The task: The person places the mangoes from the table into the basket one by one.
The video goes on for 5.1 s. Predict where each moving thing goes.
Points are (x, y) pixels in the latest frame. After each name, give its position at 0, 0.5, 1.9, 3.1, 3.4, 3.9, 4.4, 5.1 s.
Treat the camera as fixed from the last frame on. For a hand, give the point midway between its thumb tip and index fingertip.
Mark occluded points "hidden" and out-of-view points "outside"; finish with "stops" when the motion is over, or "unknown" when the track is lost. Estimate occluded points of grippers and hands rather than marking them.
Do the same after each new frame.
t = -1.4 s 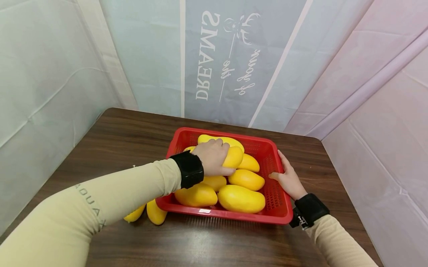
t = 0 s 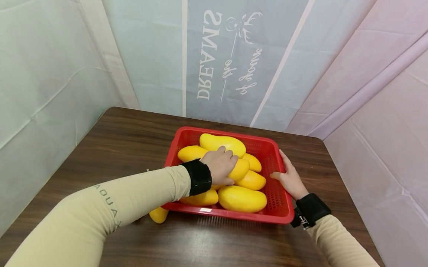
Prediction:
yellow mango: (134, 208) (134, 208) (134, 208) (134, 208) (131, 201) (130, 201) (129, 198) (138, 179)
left hand: (237, 173) (235, 173) (201, 159) (154, 176) (150, 183) (150, 188) (148, 190) (149, 177)

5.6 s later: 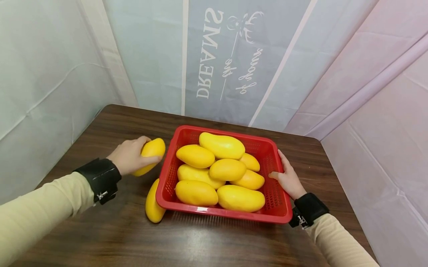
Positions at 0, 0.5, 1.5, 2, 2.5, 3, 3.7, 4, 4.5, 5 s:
yellow mango: (148, 156) (165, 143) (191, 164) (192, 169) stops
left hand: (156, 152) (172, 142) (195, 165) (197, 171) (197, 172) (191, 170) (173, 180) (170, 186) (168, 188) (169, 192)

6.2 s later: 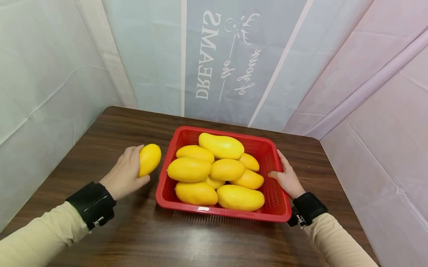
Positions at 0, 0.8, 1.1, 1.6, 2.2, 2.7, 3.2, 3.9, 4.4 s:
yellow mango: (147, 162) (174, 152) (188, 153) (210, 159) (225, 168) (231, 173) (234, 179) (231, 181) (230, 181)
left hand: (147, 163) (173, 153) (187, 156) (210, 162) (226, 171) (233, 176) (234, 181) (233, 183) (231, 184)

